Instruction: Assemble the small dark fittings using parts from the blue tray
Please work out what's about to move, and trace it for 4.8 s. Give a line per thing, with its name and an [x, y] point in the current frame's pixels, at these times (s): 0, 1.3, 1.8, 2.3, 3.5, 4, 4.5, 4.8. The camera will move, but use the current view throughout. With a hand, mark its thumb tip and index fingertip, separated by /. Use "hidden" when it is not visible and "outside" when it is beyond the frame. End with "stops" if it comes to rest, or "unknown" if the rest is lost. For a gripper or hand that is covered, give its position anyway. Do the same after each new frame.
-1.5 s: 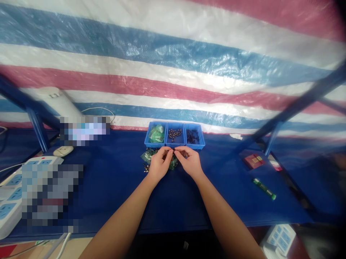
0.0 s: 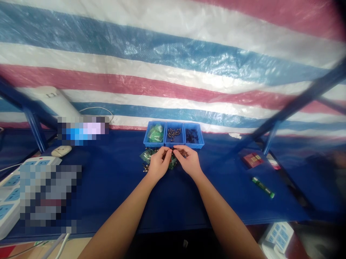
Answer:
small dark fitting: [172, 149] [173, 149] [172, 149] [173, 149] [174, 149] [173, 148] [179, 148] [188, 141]
right hand: [176, 151]/[174, 148] [176, 152]/[174, 150] [176, 152]/[173, 150] [175, 152]/[173, 151] [177, 149]/[175, 150] [177, 150]/[175, 149] [182, 146]/[180, 146] [191, 141]/[190, 138]

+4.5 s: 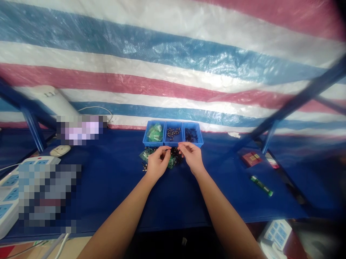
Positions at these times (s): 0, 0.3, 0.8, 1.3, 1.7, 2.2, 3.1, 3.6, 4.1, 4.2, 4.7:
small dark fitting: [178, 147] [187, 140] hidden hidden hidden hidden hidden hidden hidden hidden hidden
small dark fitting: hidden hidden hidden [178, 151] [175, 148] stops
right hand: [181, 145]/[179, 145] [190, 140]/[189, 137] [182, 152]/[181, 150] [182, 154]/[178, 152] [178, 152]/[176, 148] [174, 152]/[173, 148] stops

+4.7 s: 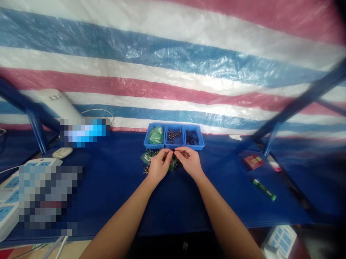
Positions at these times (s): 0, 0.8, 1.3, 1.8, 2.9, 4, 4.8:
small dark fitting: [174, 150] [174, 151] [173, 151] [173, 151] [174, 152] [173, 150] [188, 144]
right hand: [176, 153]/[175, 151] [176, 153]/[175, 151] [176, 153]/[175, 151] [176, 153]/[174, 151] [175, 153]/[175, 155] [176, 152]/[174, 150] [189, 145]/[188, 144]

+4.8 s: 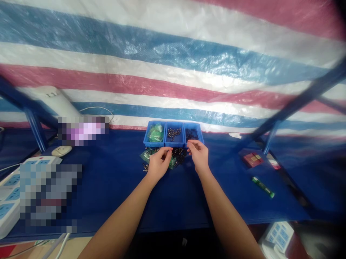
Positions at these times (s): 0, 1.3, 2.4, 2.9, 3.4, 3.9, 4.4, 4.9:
small dark fitting: hidden [184, 151] [176, 148] stops
right hand: [189, 143]/[188, 142] [186, 154]/[184, 151] [177, 150]/[176, 148] stops

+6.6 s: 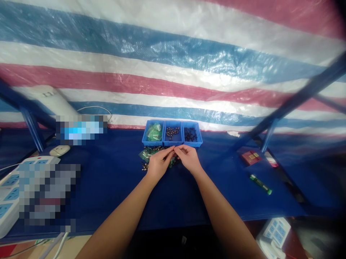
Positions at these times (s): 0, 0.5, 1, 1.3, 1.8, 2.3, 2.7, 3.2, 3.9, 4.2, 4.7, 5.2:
small dark fitting: [174, 148] [173, 147] [172, 147] [171, 147] [189, 139] hidden hidden hidden hidden hidden hidden hidden
small dark fitting: hidden hidden hidden hidden hidden hidden hidden [183, 150] [178, 147] [174, 148] stops
left hand: [173, 154]/[174, 147] [171, 152]/[172, 146] [169, 151]/[170, 147] [168, 151]/[170, 147] [169, 152]/[171, 148] [167, 152]/[168, 148] [165, 151]/[166, 148] [165, 151]/[166, 148] [169, 152]/[170, 147] [172, 153]/[172, 149] [170, 152]/[171, 151] [170, 151]/[170, 151]
right hand: [175, 148]/[174, 151] [175, 148]/[173, 149] [176, 147]/[174, 148] [174, 150]/[173, 150] [190, 141]/[190, 140] [188, 148]/[186, 147] [185, 151]/[185, 152] [186, 152]/[185, 149] [179, 147]/[181, 147] [177, 148]/[178, 145] [175, 150]/[175, 147] [175, 150]/[174, 147]

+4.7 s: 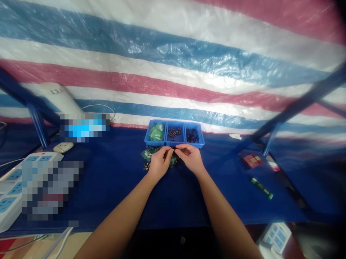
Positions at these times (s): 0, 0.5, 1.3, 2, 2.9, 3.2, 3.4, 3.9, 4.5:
small dark fitting: [175, 148] [174, 148] [175, 148] [174, 148] [174, 148] [174, 148] [174, 148] [174, 148] [187, 143]
right hand: [177, 150]/[177, 148] [178, 150]/[176, 148] [178, 150]/[176, 148] [177, 151]/[175, 148] [177, 151]/[175, 148] [178, 150]/[176, 148] [178, 150]/[176, 148] [178, 150]/[176, 147] [188, 143]/[188, 142]

